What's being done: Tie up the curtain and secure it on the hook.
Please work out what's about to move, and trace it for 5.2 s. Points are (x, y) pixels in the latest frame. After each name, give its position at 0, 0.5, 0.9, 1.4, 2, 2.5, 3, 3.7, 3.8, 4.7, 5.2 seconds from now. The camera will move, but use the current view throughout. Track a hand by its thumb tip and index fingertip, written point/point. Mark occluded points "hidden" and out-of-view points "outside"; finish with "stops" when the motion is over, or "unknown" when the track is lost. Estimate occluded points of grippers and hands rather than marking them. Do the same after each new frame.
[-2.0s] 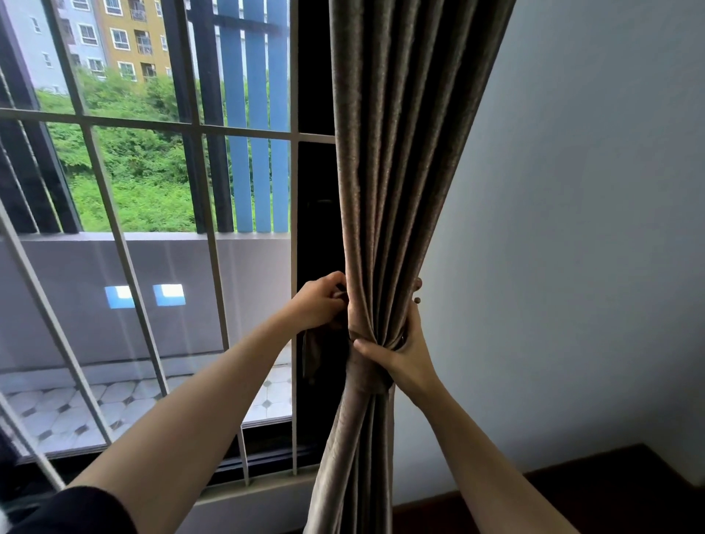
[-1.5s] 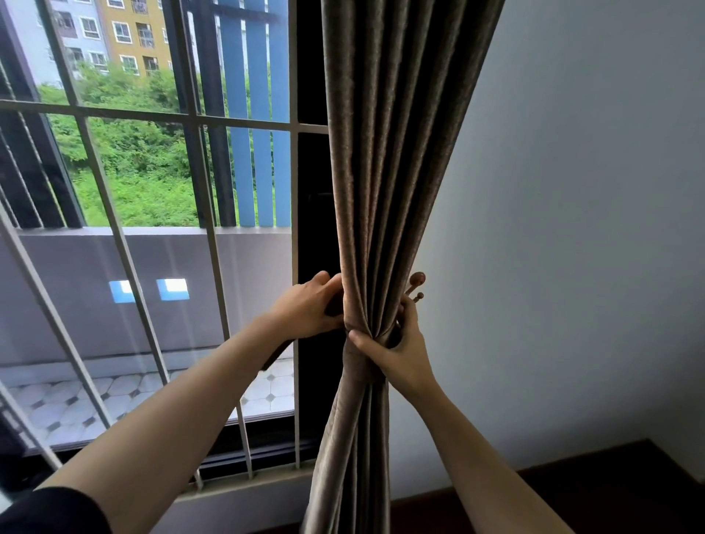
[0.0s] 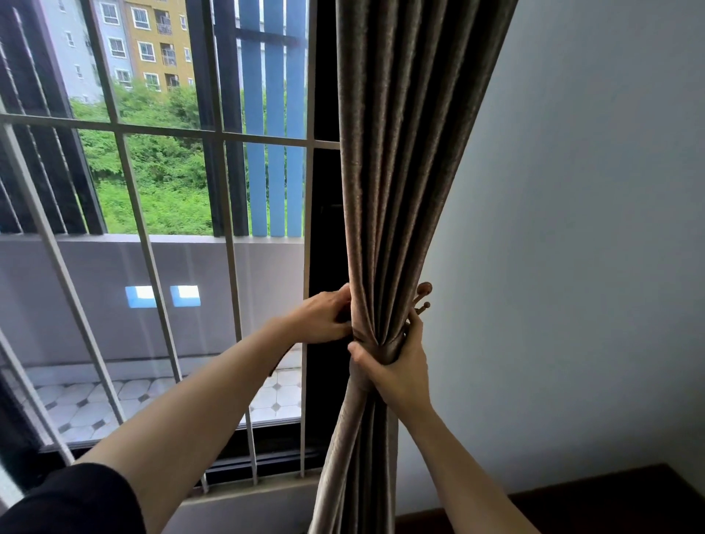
brown pleated curtain: (397, 215) (395, 213) (392, 210) (397, 211) (400, 212) (402, 213) (404, 211) (408, 206) (406, 205) (383, 211) (363, 218)
brown fabric tieback: (344, 319) (341, 313) (366, 341) (319, 343) (320, 333) (313, 359) (300, 363) (337, 323) (339, 322) (323, 331) (315, 332)
left hand: (361, 316)/(360, 303) (347, 310)/(355, 299) (351, 295)/(354, 302) (357, 306)/(362, 308) (364, 311)/(368, 309) (348, 347)/(359, 327) (331, 326)/(340, 311) (349, 293)/(338, 298) (350, 291)/(342, 298) (296, 340)/(304, 343) (291, 339)/(284, 345)
right hand: (349, 349)/(394, 304) (355, 350)/(394, 293) (353, 348)/(394, 293) (356, 352)/(392, 299) (359, 356)/(395, 303) (362, 359)/(396, 303) (361, 359)/(395, 306) (369, 331)/(397, 298) (370, 333)/(394, 301) (335, 352)/(377, 307) (344, 355)/(371, 305)

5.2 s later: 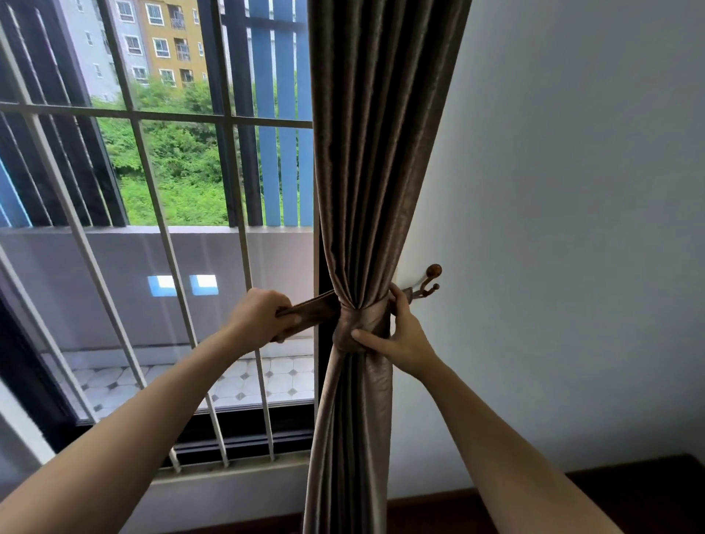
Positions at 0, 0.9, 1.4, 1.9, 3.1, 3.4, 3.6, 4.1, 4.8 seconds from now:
brown pleated curtain: (370, 198) (378, 203) (372, 207) (370, 200) (386, 202) (390, 204) (393, 205) stops
brown fabric tieback: (325, 310) (343, 326) (376, 327) (403, 327) (412, 297) (411, 297) (409, 298) (403, 304) (394, 310)
left hand: (301, 317)/(295, 323) (314, 341)/(298, 361) (366, 364)/(335, 366) (390, 320)/(391, 328) (409, 307)/(410, 304) (411, 308)/(412, 305) (408, 308)/(411, 304) (387, 330)/(397, 304) (380, 325)/(376, 292)
right hand: (353, 333)/(379, 285) (363, 333)/(387, 304) (362, 340)/(378, 310) (382, 352)/(392, 306) (437, 291)/(441, 288) (439, 294)/(443, 287) (440, 293)/(442, 285) (438, 290)/(437, 280) (428, 300)/(427, 290)

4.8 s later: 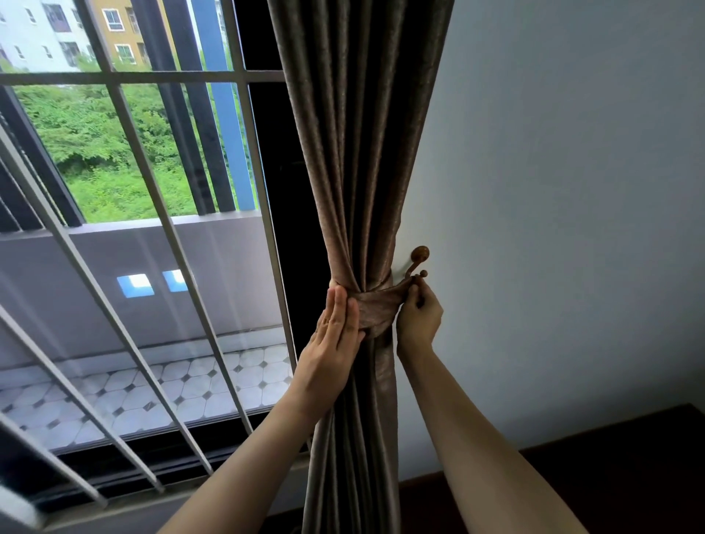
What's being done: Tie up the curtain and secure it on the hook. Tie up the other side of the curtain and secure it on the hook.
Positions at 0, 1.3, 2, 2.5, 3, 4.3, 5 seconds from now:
brown pleated curtain: (359, 187) (374, 200) (380, 198) (380, 198) hidden hidden hidden
left hand: (358, 329)/(348, 293) (371, 383)/(348, 393) (308, 348)/(291, 377) outside outside unknown
right hand: (415, 289)/(413, 277) (395, 370)/(400, 368) (373, 354)/(380, 358) (14, 386)/(60, 343) outside unknown

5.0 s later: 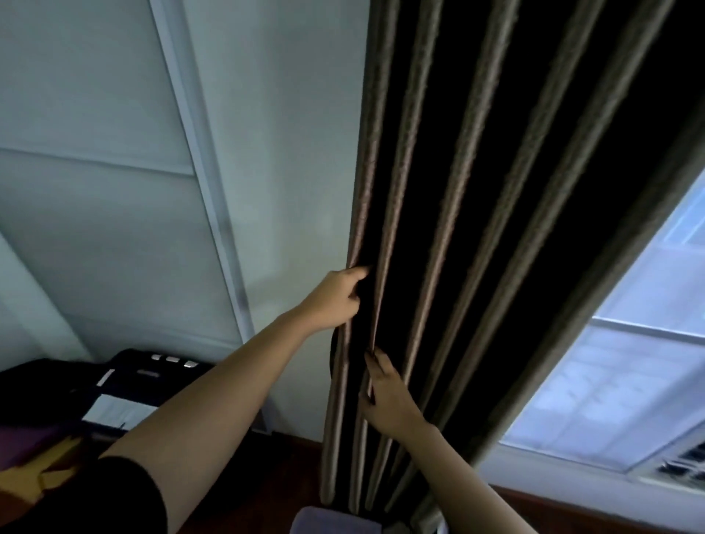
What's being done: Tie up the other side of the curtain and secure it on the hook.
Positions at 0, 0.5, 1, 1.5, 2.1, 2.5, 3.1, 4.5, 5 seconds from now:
brown pleated curtain: (463, 220) (467, 225) (479, 221) (479, 228) (473, 239) (485, 250) (482, 246) (435, 229) (433, 220)
left hand: (351, 295)/(374, 269) (372, 289)/(362, 291) (391, 293)/(388, 299) (402, 283)/(390, 286) (404, 268)/(397, 274) (426, 285)/(407, 279) (420, 286)/(407, 283) (419, 284)/(408, 278) (436, 289)/(407, 274)
right hand: (360, 391)/(364, 346) (388, 340)/(402, 304) (379, 386)/(373, 342) (422, 330)/(433, 299) (392, 379)/(389, 342) (390, 382)/(389, 349) (440, 341)/(441, 306) (437, 340)/(430, 293) (395, 361)/(389, 300)

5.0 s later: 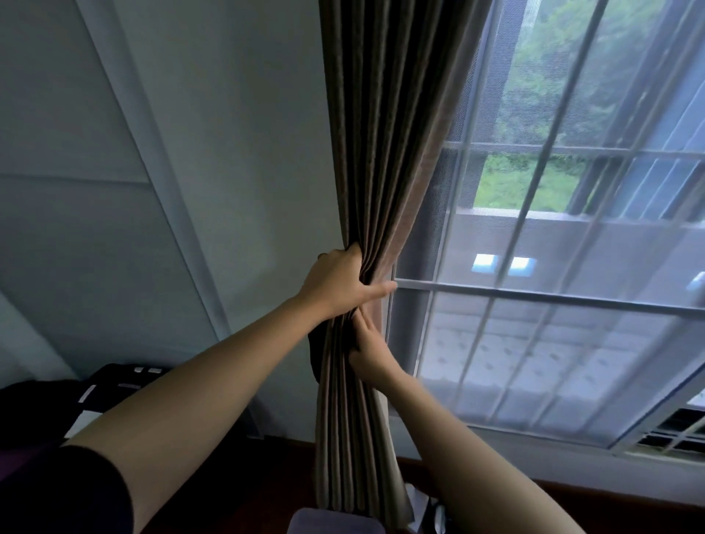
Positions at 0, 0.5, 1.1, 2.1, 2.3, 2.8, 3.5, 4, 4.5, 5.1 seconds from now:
brown pleated curtain: (380, 209) (327, 197) (324, 195) (326, 195) (331, 194) (327, 201) (301, 200) (256, 202) (206, 207) (210, 201)
left hand: (384, 277)/(358, 265) (298, 276)/(278, 250) (270, 274)/(283, 266) (280, 263)/(296, 260) (287, 259)/(294, 266) (300, 254)/(289, 269) (332, 280)/(324, 264) (284, 267)/(284, 247) (227, 263)/(239, 248) (240, 263)/(245, 246)
right hand: (357, 351)/(348, 293) (344, 231)/(364, 216) (328, 256)/(330, 247) (329, 261)/(321, 266) (354, 256)/(351, 249) (341, 291)/(326, 277) (289, 293)/(273, 290) (251, 294)/(231, 291) (286, 304)/(287, 300) (315, 316)/(327, 304)

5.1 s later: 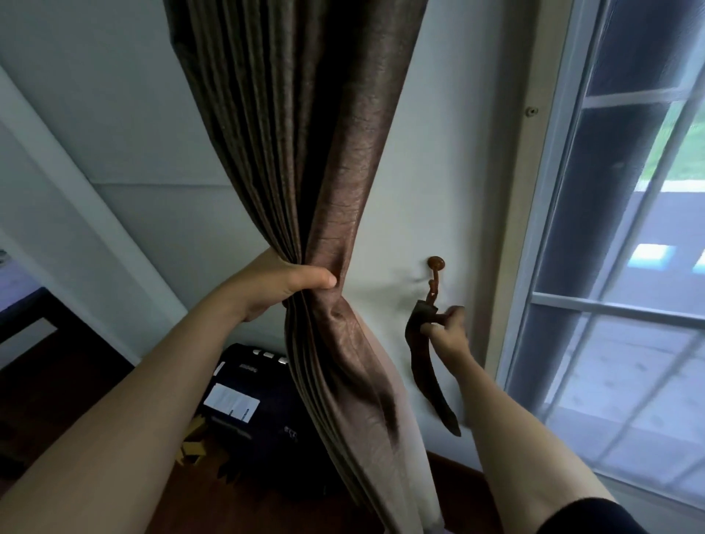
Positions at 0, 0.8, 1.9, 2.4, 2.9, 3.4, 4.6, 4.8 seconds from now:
brown pleated curtain: (306, 209) (502, 206) (593, 165) (552, 191) (551, 201) (583, 199) (558, 219) (552, 217)
brown fabric tieback: (423, 358) (619, 370) (601, 365) (562, 360) (538, 401) (481, 415) (550, 371) (553, 365)
left hand: (339, 284)/(345, 258) (534, 285)/(518, 257) (615, 269)/(580, 243) (478, 337)/(487, 288) (498, 365)/(520, 356) (474, 346)/(479, 340) (507, 294)/(530, 310) (503, 288)/(528, 304)
right hand: (422, 329)/(437, 315) (581, 358)/(629, 367) (527, 319)/(567, 305) (517, 334)/(558, 297) (489, 337)/(516, 300) (523, 299)/(603, 246) (566, 336)/(572, 313) (573, 342)/(565, 304)

